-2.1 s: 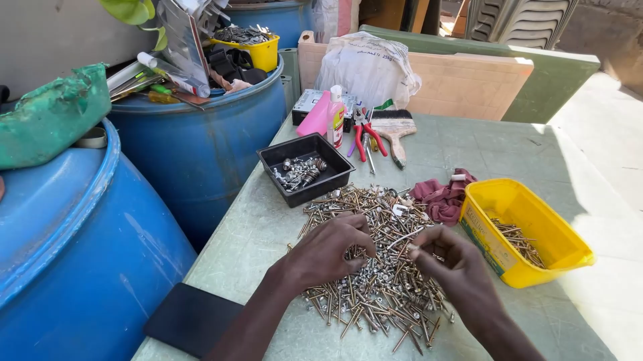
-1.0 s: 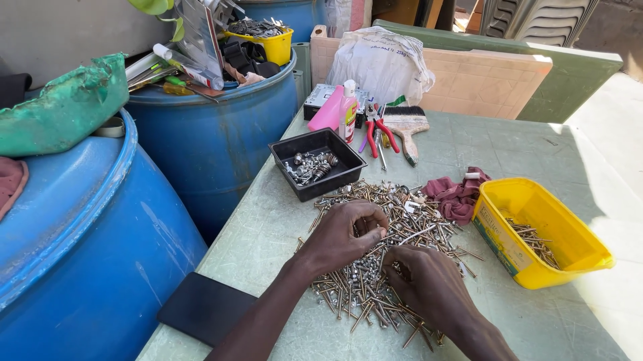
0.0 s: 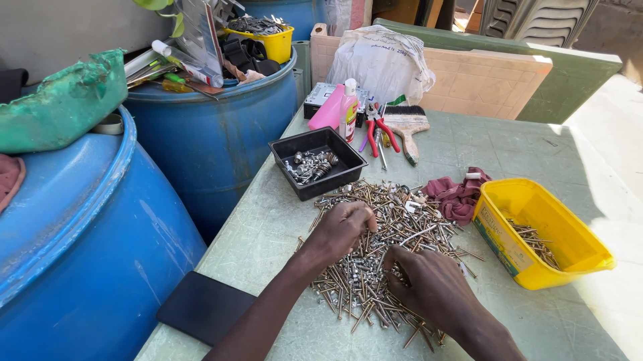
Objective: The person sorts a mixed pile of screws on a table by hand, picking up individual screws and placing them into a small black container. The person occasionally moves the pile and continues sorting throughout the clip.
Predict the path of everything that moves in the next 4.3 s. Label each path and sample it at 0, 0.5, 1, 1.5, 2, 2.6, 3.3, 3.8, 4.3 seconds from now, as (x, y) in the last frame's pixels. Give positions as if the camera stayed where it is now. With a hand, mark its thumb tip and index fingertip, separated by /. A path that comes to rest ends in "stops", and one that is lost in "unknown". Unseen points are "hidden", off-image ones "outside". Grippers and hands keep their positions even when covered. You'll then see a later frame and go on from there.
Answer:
left hand: (367, 212)/(373, 231) (374, 263)/(384, 261) (381, 249)/(380, 251) (360, 199)/(366, 221) (376, 233)/(372, 242) (371, 263)/(379, 262) (360, 212)/(369, 220) (377, 231)/(368, 243) (363, 266)/(376, 266)
right hand: (391, 278)/(388, 271) (403, 246)/(415, 270) (392, 278)/(386, 277) (410, 240)/(420, 268) (381, 263)/(386, 271) (401, 244)/(408, 267) (379, 269)/(380, 275) (399, 252)/(397, 257) (392, 287)/(388, 284)

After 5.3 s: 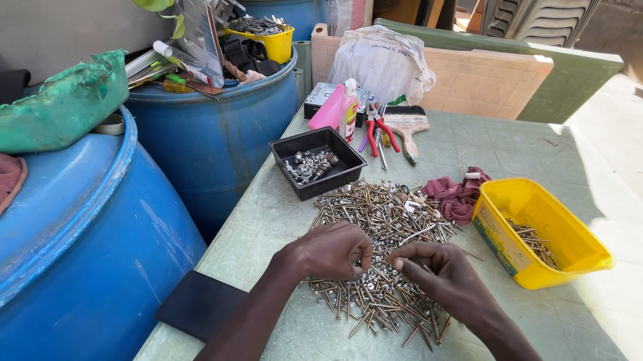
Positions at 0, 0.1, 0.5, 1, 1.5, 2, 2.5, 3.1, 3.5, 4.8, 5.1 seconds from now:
handful of screws: hidden hidden hidden (346, 218) hidden hidden hidden (300, 225) (327, 206) hidden hidden
handful of screws: hidden hidden hidden hidden hidden (399, 258) (413, 254) (430, 250) hidden hidden hidden
left hand: (358, 271)/(361, 273) (357, 273)/(360, 272) (364, 235)/(366, 234) (345, 199)/(353, 207) (364, 215)/(352, 229) (327, 251)/(337, 254) (325, 252)/(338, 250) (307, 209)/(314, 219) (328, 195)/(351, 191) (337, 188)/(333, 209) (379, 230)/(369, 244)
right hand: (392, 264)/(382, 268) (386, 267)/(376, 274) (357, 282)/(355, 277) (393, 243)/(389, 248) (357, 278)/(360, 276) (386, 224)/(381, 257) (332, 272)/(336, 256) (421, 216)/(416, 238) (420, 216)/(414, 238) (414, 261)/(401, 260) (405, 267)/(404, 263)

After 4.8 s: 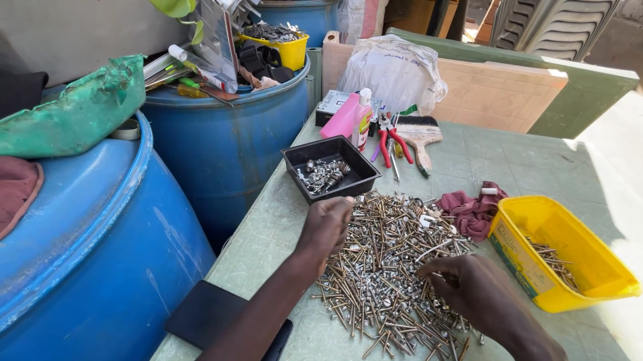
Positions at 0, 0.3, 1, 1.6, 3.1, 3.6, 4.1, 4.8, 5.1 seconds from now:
left hand: (350, 199)/(346, 221) (394, 245)/(384, 259) (389, 272)/(402, 270) (389, 283)/(404, 274) (358, 215)/(354, 229) (369, 262)/(377, 257) (382, 242)/(380, 244) (370, 223)/(365, 240) (383, 232)/(377, 251)
right hand: (428, 277)/(414, 276) (419, 283)/(417, 279) (413, 286)/(404, 281) (401, 297)/(400, 289) (390, 292)/(394, 298) (431, 244)/(426, 267) (392, 265)/(387, 248) (383, 276)/(385, 269) (402, 269)/(398, 272)

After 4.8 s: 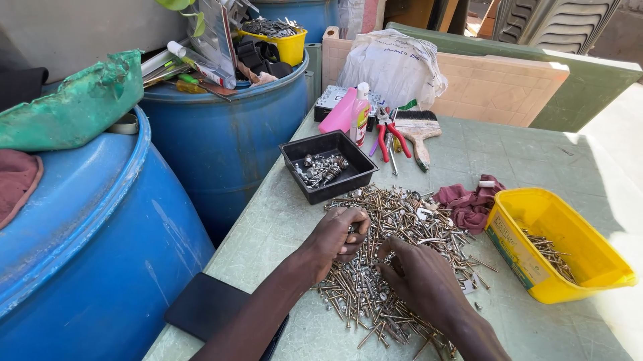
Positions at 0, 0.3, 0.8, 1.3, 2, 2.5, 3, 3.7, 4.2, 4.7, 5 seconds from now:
left hand: (366, 216)/(361, 233) (379, 224)/(373, 244) (383, 265)/(390, 265) (379, 264)/(382, 268) (358, 214)/(360, 219) (372, 214)/(382, 226) (377, 262)/(380, 263) (361, 208)/(359, 219) (369, 216)/(353, 237) (374, 237)/(358, 248) (343, 255)/(341, 256)
right hand: (380, 269)/(382, 262) (398, 261)/(394, 265) (430, 231)/(446, 264) (402, 270)/(386, 259) (445, 233)/(427, 255) (409, 262)/(399, 263) (418, 237)/(414, 266) (368, 275)/(359, 261) (393, 251)/(388, 255) (369, 286)/(364, 276) (380, 271)/(378, 279)

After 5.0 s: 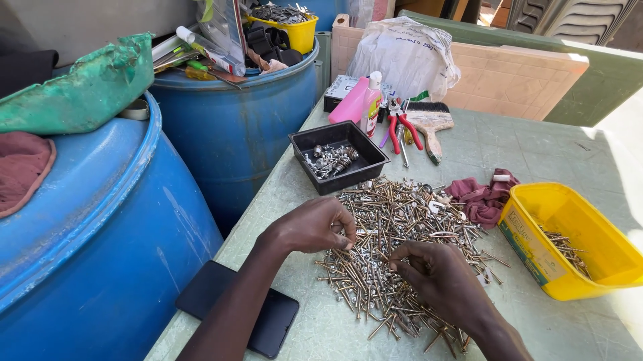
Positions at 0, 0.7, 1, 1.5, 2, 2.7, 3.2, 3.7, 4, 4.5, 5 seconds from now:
left hand: (353, 247)/(351, 248) (362, 258)/(355, 255) (360, 251)/(358, 254) (366, 260)/(359, 257) (348, 195)/(350, 204) (366, 202)/(361, 225) (371, 221)/(370, 234) (370, 222)/(370, 236) (370, 223)/(365, 237) (371, 260)/(363, 265) (384, 274)/(371, 273)
right hand: (391, 264)/(389, 272) (402, 260)/(396, 268) (417, 249)/(406, 245) (407, 253)/(398, 254) (373, 260)/(367, 243) (403, 244)/(396, 249) (373, 264)/(362, 251) (379, 267)/(367, 259) (379, 275)/(370, 265) (439, 235)/(425, 239) (399, 255)/(400, 271)

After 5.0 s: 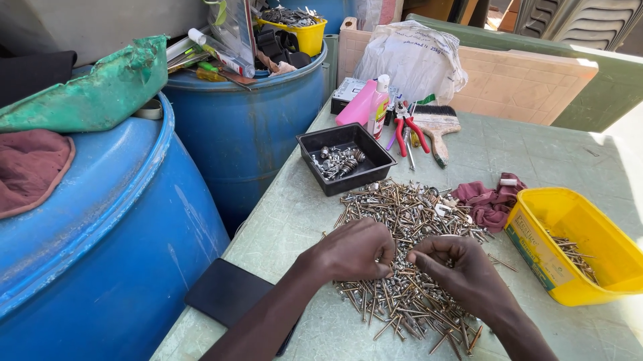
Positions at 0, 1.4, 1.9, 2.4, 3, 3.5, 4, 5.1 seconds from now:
left hand: (390, 275)/(377, 274) (384, 262)/(378, 258) (382, 251)/(385, 255) (378, 191)/(364, 219) (372, 257)/(375, 260) (373, 264)/(369, 266) (365, 195)/(364, 211) (427, 235)/(449, 211)
right hand: (405, 256)/(407, 272) (415, 240)/(414, 259) (417, 238)/(411, 255) (384, 256)/(379, 262) (402, 245)/(398, 249) (427, 233)/(423, 254) (476, 218)/(469, 233) unknown

